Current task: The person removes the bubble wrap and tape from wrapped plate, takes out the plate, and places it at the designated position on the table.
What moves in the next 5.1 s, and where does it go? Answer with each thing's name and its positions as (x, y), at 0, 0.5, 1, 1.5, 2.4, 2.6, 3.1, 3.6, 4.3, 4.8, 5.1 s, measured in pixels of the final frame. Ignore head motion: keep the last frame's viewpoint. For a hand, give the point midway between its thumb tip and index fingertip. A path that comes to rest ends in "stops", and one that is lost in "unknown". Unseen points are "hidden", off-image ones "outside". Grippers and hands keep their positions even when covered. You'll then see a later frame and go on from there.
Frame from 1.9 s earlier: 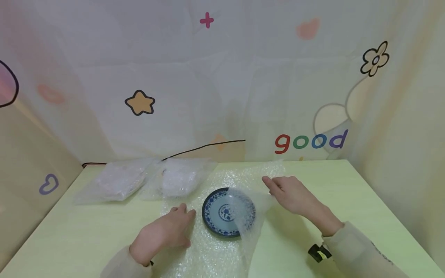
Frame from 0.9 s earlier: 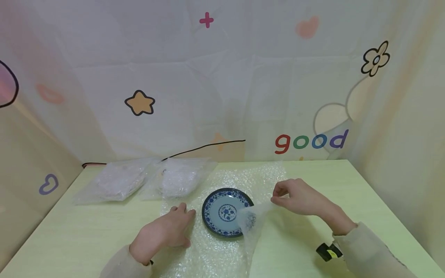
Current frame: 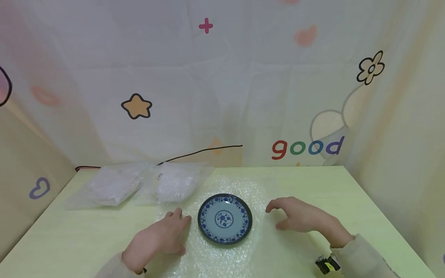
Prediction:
blue patterned plate: (225, 219) (225, 219) (225, 219) (225, 219) (225, 219) (225, 219) (225, 219) (225, 219) (231, 219) (235, 218) (236, 217)
right hand: (269, 215) (266, 223) (265, 224) (265, 225) (265, 225) (264, 224) (249, 205) (244, 204) (251, 202) (254, 202) (255, 202)

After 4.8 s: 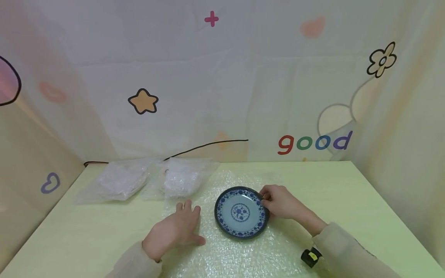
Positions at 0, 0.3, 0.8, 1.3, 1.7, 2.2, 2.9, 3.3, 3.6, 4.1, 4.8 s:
blue patterned plate: (241, 212) (243, 212) (245, 208) (251, 202) (257, 198) (264, 193) (278, 187) (289, 183) (294, 181) (305, 178) (317, 178)
right hand: (260, 197) (261, 197) (265, 195) (270, 191) (276, 188) (284, 186) (298, 183) (308, 182) (314, 180) (324, 180) (338, 181)

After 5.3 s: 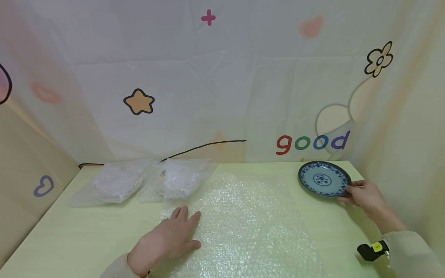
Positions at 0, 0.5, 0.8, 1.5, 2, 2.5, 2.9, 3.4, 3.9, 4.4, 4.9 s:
right hand: (344, 181) (346, 182) (346, 183) (344, 184) (343, 186) (337, 180) (319, 179) (293, 186) (277, 200) (270, 208) (267, 217)

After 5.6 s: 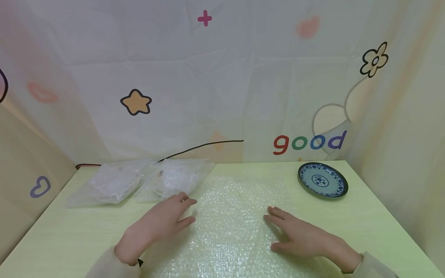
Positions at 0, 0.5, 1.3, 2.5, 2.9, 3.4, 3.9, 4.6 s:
left hand: (199, 206) (188, 186) (162, 177) (160, 193) stops

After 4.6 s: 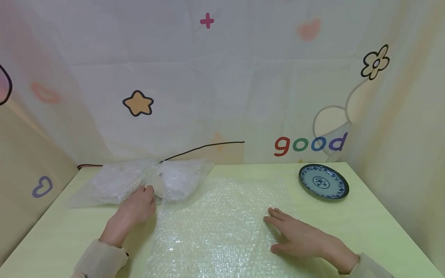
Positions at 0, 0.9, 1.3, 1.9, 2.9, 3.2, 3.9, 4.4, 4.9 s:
bubble-wrapped white dish: (175, 182) (173, 185) (172, 187) (169, 190) (169, 191) stops

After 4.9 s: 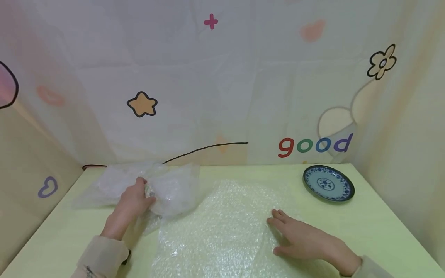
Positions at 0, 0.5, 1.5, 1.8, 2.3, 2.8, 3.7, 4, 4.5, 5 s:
bubble-wrapped white dish: (170, 193) (166, 194) (154, 190) (150, 188) (144, 183) (137, 177) (155, 182) (166, 187) (183, 195) (200, 208)
left hand: (158, 187) (153, 185) (144, 178) (140, 175) (133, 172) (124, 167) (142, 170) (154, 173) (171, 181) (186, 191)

